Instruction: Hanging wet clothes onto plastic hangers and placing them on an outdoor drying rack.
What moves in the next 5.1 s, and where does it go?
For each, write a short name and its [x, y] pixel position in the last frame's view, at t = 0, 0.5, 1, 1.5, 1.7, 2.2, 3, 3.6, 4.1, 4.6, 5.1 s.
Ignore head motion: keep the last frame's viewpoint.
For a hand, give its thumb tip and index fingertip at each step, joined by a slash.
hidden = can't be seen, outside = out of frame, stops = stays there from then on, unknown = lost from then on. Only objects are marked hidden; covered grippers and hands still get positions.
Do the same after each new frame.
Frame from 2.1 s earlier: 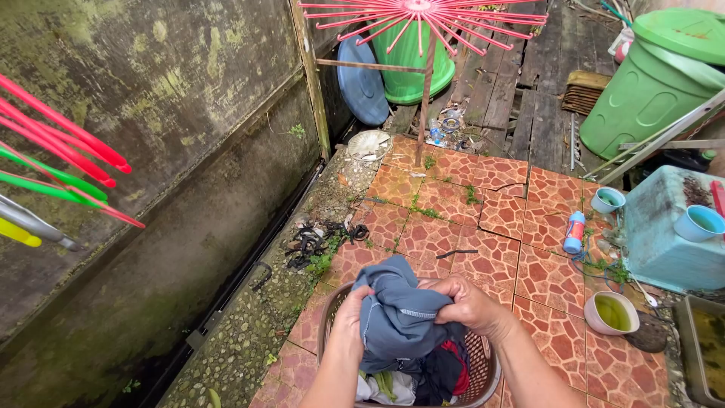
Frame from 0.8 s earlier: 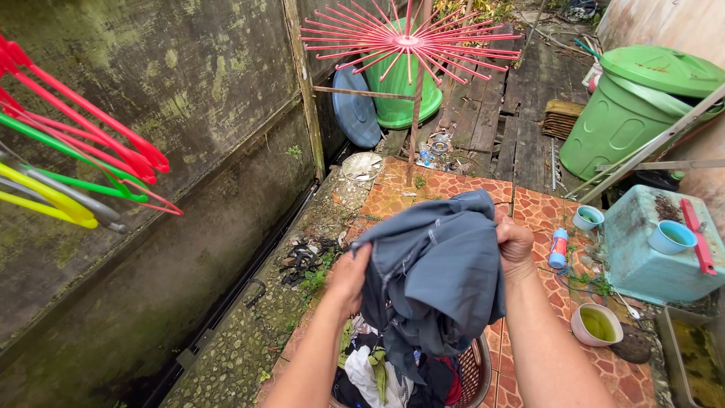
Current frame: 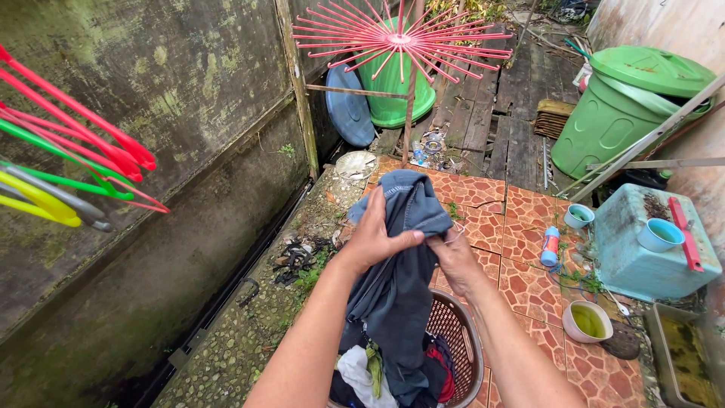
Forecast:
blue-gray long-sleeved shirt: [397, 272] [414, 297] [403, 307] [387, 277] [390, 283] [382, 317] [375, 259] [355, 306] [362, 302] [328, 305] [321, 324]
left hand: [420, 236]/[395, 184] [361, 288]/[357, 251] [324, 267]/[345, 277] [329, 204]/[326, 174] [328, 207]/[336, 200] [394, 228]/[397, 199] [332, 283]/[341, 277] [295, 218]/[305, 214] [317, 253]/[297, 227] [247, 250]/[251, 251] [247, 263]/[249, 258]
right hand: [422, 240]/[415, 234] [462, 224]/[455, 223] [420, 262]/[420, 252] [445, 238]/[442, 240] [425, 226]/[425, 243] [370, 265]/[372, 239] [410, 161]/[394, 163] [350, 260]/[343, 245] [324, 228]/[317, 227] [310, 236]/[303, 228] [303, 243]/[301, 240]

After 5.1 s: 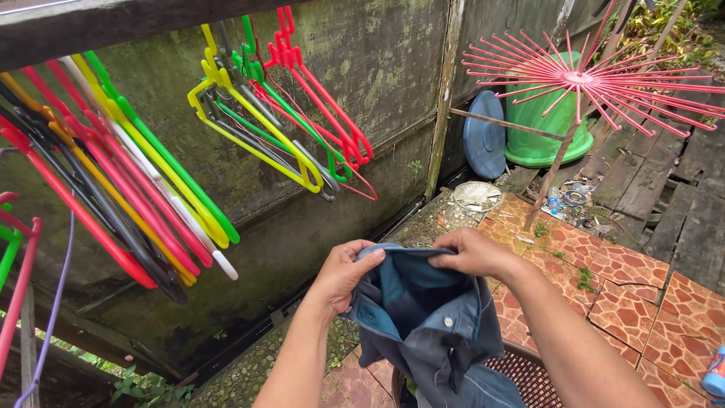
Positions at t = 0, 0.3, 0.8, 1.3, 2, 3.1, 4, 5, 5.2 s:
blue-gray long-sleeved shirt: [431, 334] [412, 342] [416, 329] [398, 326] [383, 337] [424, 345] [457, 345] [451, 324] [445, 311]
gray plastic hanger: [270, 134] [270, 134] [270, 134] [274, 139] [290, 89] [495, 188] [478, 280] [547, 290] [501, 270]
left hand: [385, 254]/[385, 251] [382, 250]/[383, 249] [375, 244]/[378, 242] [347, 238]/[355, 232] [325, 250]/[334, 242] [354, 219]/[360, 213] [470, 222]/[470, 215] [497, 248]/[459, 236] [453, 237]/[421, 232]
right hand: [433, 253]/[430, 250] [408, 241]/[399, 223] [327, 123]/[323, 119] [287, 138]/[281, 129] [322, 109]/[297, 106] [597, 216]/[561, 188] [498, 305]/[492, 284] [525, 339]/[538, 325] [568, 307]/[556, 301]

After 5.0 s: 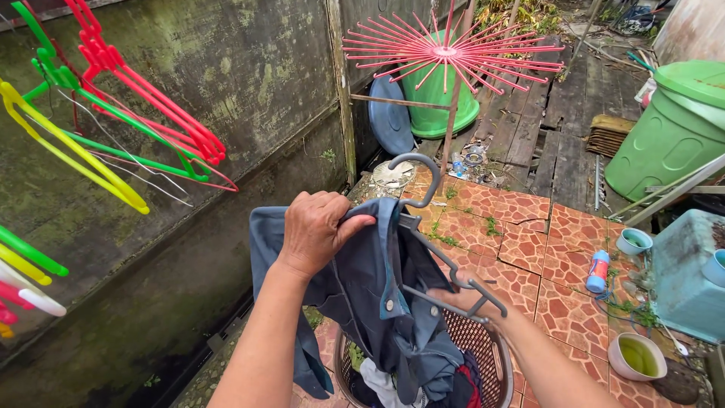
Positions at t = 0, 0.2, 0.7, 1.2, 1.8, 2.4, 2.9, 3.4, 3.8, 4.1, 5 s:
blue-gray long-sleeved shirt: [362, 300] [354, 291] [368, 285] [414, 274] [405, 275] [428, 260] [415, 244] [403, 282] [412, 249] [400, 228] [381, 183]
gray plastic hanger: [413, 249] [382, 242] [364, 217] [363, 187] [366, 182] [389, 152] [403, 146] [395, 196] [379, 132] [380, 87] [362, 73]
left hand: [374, 223]/[341, 220] [339, 223]/[310, 225] [322, 213]/[298, 226] [318, 186]/[305, 201] [327, 185]/[313, 200] [344, 161]/[329, 170] [290, 163]/[293, 170] [251, 203]/[266, 198] [284, 209]/[249, 214] [362, 273]/[296, 256] [313, 226]/[330, 221]
right hand: [434, 293]/[443, 277] [457, 256]/[449, 253] [458, 205]/[453, 209] [469, 169]/[457, 146] [461, 192]/[478, 184] [460, 166]/[476, 150] [460, 173]/[461, 141] [446, 227]/[440, 213] [436, 150]/[446, 144] [440, 113]/[447, 105] [408, 101]/[417, 98]

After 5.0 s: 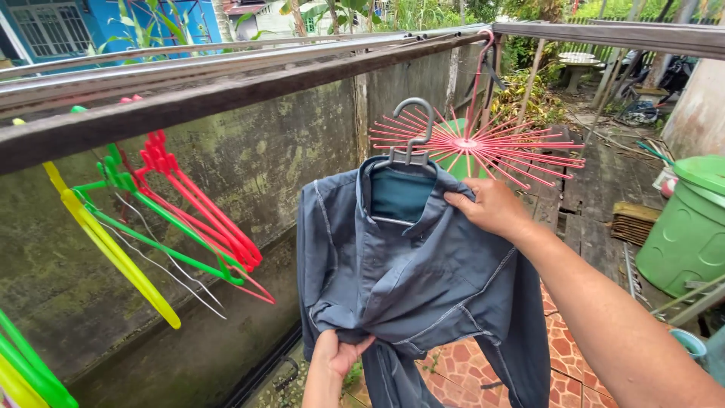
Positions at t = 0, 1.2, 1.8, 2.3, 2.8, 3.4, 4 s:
blue-gray long-sleeved shirt: [413, 272] [334, 225] [350, 213] [344, 214] [351, 219] [339, 209] [343, 208]
gray plastic hanger: [406, 172] [298, 115] [305, 110] stops
left hand: [337, 310]/[354, 305] [273, 278]/[268, 273] [297, 245]/[294, 233] [319, 189]/[320, 176] [337, 195]/[339, 199] [344, 198]/[342, 192] [313, 150]/[286, 145]
right hand: [448, 199]/[455, 195] [341, 142]/[350, 131] [401, 149]/[403, 131] [410, 163]/[412, 151] [403, 155]/[406, 160] [397, 150]/[404, 134] [390, 141]/[391, 134]

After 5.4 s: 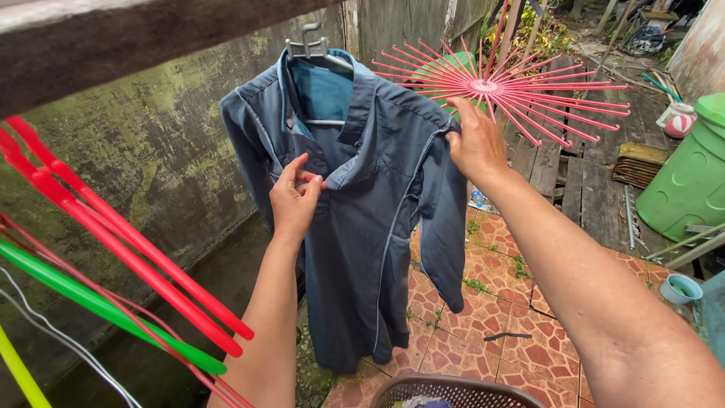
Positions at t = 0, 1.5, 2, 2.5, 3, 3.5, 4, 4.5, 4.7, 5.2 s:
blue-gray long-sleeved shirt: [357, 215] [357, 197] [358, 205] [355, 204] [346, 205] [334, 201] [330, 208] [335, 203] [337, 205] [340, 201]
left hand: [317, 178]/[305, 154] [252, 138]/[216, 131] [199, 132]/[190, 127] [205, 153]/[217, 157] [198, 143]/[187, 140] [216, 114]/[207, 110] [205, 121]/[200, 121] [211, 131]/[214, 129] [217, 137]/[220, 144] [262, 144]/[234, 120]
right hand: [449, 136]/[449, 101] [440, 103]/[436, 87] [451, 91]/[455, 78] [452, 79]/[459, 76] [444, 81]/[448, 60] [322, 74]/[335, 76] [305, 83]/[309, 81] [316, 100]/[321, 100] [345, 79]/[332, 73] [365, 105]/[369, 93]

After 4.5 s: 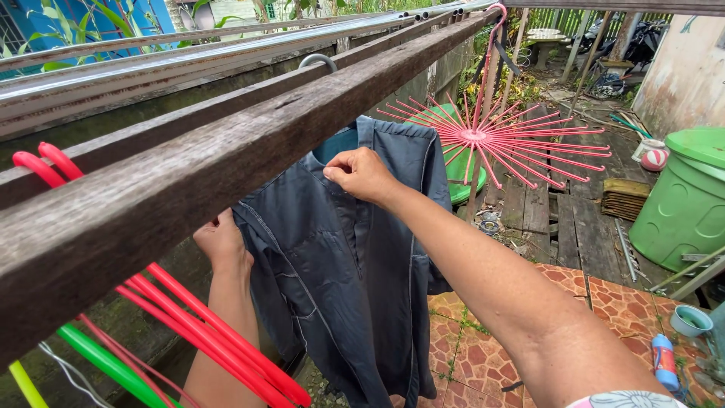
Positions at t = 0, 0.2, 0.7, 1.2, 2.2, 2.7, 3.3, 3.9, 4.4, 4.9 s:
blue-gray long-sleeved shirt: [346, 261] [348, 262] [353, 259] [389, 317] stops
left hand: [227, 204]/[230, 202] [232, 209]/[235, 215] [279, 213]/[251, 193] [290, 328]/[289, 312] outside outside outside outside outside outside
right hand: [331, 170]/[334, 168] [357, 149]/[345, 145] [378, 170]/[381, 160] [465, 237]/[450, 211] outside outside outside outside outside outside

